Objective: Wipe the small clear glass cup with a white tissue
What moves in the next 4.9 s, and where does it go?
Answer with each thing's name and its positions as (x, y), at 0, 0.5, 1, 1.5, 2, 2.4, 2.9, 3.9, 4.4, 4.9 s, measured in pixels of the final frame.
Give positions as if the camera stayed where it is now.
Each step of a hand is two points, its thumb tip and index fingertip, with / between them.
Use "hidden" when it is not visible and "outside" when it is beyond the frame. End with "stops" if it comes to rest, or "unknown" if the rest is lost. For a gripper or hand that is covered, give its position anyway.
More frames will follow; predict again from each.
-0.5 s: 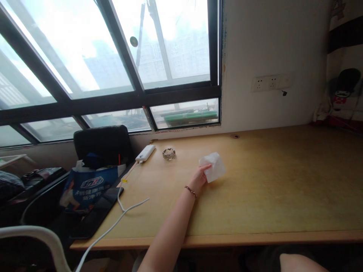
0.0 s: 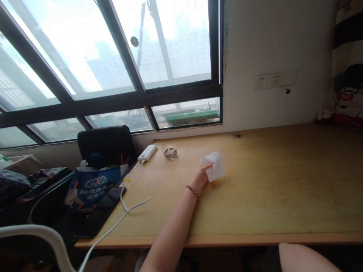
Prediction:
small clear glass cup: (171, 153) (171, 153) (171, 153) (169, 153) (198, 151) (221, 158) (214, 161) (210, 161) (205, 160) (213, 163)
white tissue: (213, 166) (215, 166) (215, 167) (213, 167) (216, 162) (225, 159) (223, 163) (222, 163) (220, 164) (218, 164)
left hand: (212, 165)/(212, 160) (212, 164)/(213, 160) (205, 161)/(206, 162) (176, 157)/(173, 154) (201, 161)/(200, 158) (220, 169)/(213, 160) (213, 165)/(212, 167) (209, 165)/(212, 167) (205, 163)/(210, 165) (218, 170)/(214, 164)

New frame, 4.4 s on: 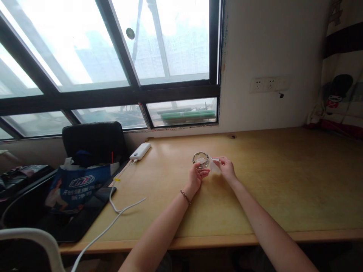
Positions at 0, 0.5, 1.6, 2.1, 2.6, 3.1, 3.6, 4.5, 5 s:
small clear glass cup: (201, 161) (209, 164) (214, 164) (214, 169) (212, 170) (212, 171) (215, 165) (215, 165) (215, 168)
white tissue: (215, 165) (213, 165) (214, 175) (215, 168) (215, 169) (214, 174) stops
left hand: (200, 163)/(205, 165) (214, 171)/(210, 165) (216, 172)/(214, 165) (207, 166)/(211, 170) (208, 165)/(212, 170) (207, 166)/(211, 173) (210, 166)/(214, 168) (214, 170)/(214, 166) (209, 166)/(213, 170)
right hand: (214, 160)/(213, 157) (213, 165)/(212, 165) (213, 165)/(213, 169) (212, 165)/(216, 165) (216, 160)/(213, 165) (213, 168)/(213, 171) (211, 167)/(211, 169) (214, 165)/(212, 169) (215, 166)/(217, 160)

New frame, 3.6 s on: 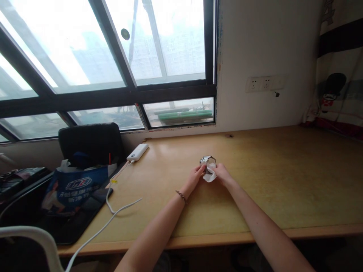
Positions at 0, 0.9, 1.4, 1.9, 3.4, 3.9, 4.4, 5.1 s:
small clear glass cup: (208, 165) (208, 164) (208, 167) (204, 170) (208, 167) (208, 164) (215, 163) (208, 164)
white tissue: (210, 174) (209, 173) (210, 175) (207, 179) (213, 165) (212, 168) (215, 166) (200, 159)
left hand: (206, 166)/(210, 168) (209, 169)/(210, 166) (205, 165)/(209, 170) (203, 165)/(204, 167) (209, 170)/(208, 168) (208, 173)/(204, 166) (204, 164)/(213, 170) (201, 163)/(205, 160)
right hand: (208, 167)/(208, 169) (210, 165)/(209, 169) (212, 165)/(214, 160) (207, 170)/(210, 163) (216, 163)/(215, 159) (206, 167)/(206, 165) (213, 159)/(208, 159) (212, 159)/(208, 160)

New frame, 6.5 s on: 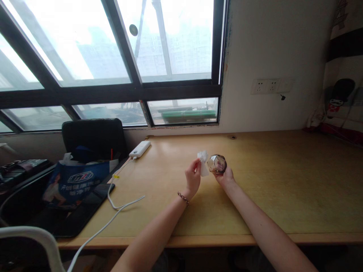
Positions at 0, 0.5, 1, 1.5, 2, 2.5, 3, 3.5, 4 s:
small clear glass cup: (217, 164) (214, 170) (208, 166) (213, 172) (205, 168) (202, 169) (211, 170) (216, 164) (219, 166)
white tissue: (202, 162) (208, 159) (206, 163) (212, 162) (204, 159) (202, 160) (212, 162) (213, 160) (216, 162)
left hand: (202, 165)/(202, 160) (206, 166)/(209, 161) (207, 165)/(210, 162) (211, 172)/(215, 164) (199, 160)/(204, 160) (195, 159)/(201, 162) (208, 165)/(213, 162) (212, 171)/(218, 164) (211, 173)/(220, 168)
right hand: (219, 161)/(220, 162) (219, 161)/(219, 167) (213, 162)/(212, 165) (213, 163)/(214, 165) (206, 166)/(201, 163) (201, 177)/(198, 176) (214, 160)/(210, 163) (219, 160)/(218, 158) (220, 160)/(216, 157)

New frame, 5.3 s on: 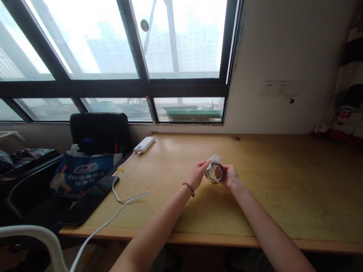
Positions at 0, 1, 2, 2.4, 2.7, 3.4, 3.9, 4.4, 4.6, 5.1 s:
small clear glass cup: (216, 172) (219, 164) (223, 162) (223, 164) (222, 165) (218, 165) (221, 166) (227, 161) (225, 164) (215, 164)
white tissue: (214, 161) (209, 166) (214, 160) (220, 164) (219, 164) (211, 165) (216, 162) (215, 163) (220, 166) (210, 172)
left hand: (211, 162)/(215, 164) (210, 164)/(214, 169) (213, 171)/(222, 162) (215, 176)/(229, 168) (215, 176)/(229, 170) (208, 166)/(213, 158) (212, 175)/(226, 166) (213, 176)/(225, 166) (216, 179)/(230, 170) (212, 165)/(215, 164)
right hand: (219, 167)/(220, 166) (226, 162)/(226, 162) (229, 161)/(230, 160) (230, 161)/(230, 160) (228, 160)/(227, 160) (226, 162)/(225, 162) (226, 163)/(225, 161) (235, 160)/(236, 160) (232, 159)/(231, 161) (214, 165)/(213, 170)

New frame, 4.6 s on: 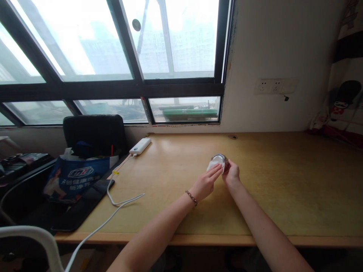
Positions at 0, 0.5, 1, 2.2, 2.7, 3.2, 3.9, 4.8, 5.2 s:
small clear glass cup: (221, 163) (210, 164) (208, 160) (208, 163) (208, 163) (207, 163) (208, 161) (232, 151) (252, 148)
white tissue: (216, 165) (206, 172) (206, 173) (202, 160) (204, 162) (198, 163) (200, 174) (208, 167) (205, 165)
left hand: (212, 179)/(225, 170) (207, 165)/(210, 164) (200, 158)/(206, 158) (205, 167)/(211, 165) (209, 168)/(212, 170) (212, 171)/(209, 172) (200, 157)/(205, 164) (206, 168)/(206, 165) (202, 164)/(204, 162)
right hand: (227, 158)/(226, 161) (209, 165)/(208, 170) (205, 170)/(213, 150) (206, 172)/(210, 154) (206, 172)/(210, 155) (204, 172)/(211, 155) (207, 169)/(212, 153) (231, 155)/(230, 154) (252, 154)/(250, 152)

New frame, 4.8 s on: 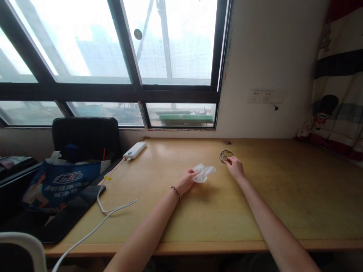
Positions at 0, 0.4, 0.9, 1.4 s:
small clear glass cup: (226, 156) (246, 154) stops
left hand: (201, 174)/(201, 171) (198, 170)/(199, 168) (193, 165)/(198, 166) (195, 167)/(200, 166)
right hand: (226, 161)/(225, 160) (246, 160)/(244, 158) (249, 161)/(247, 158) (241, 158)/(243, 153)

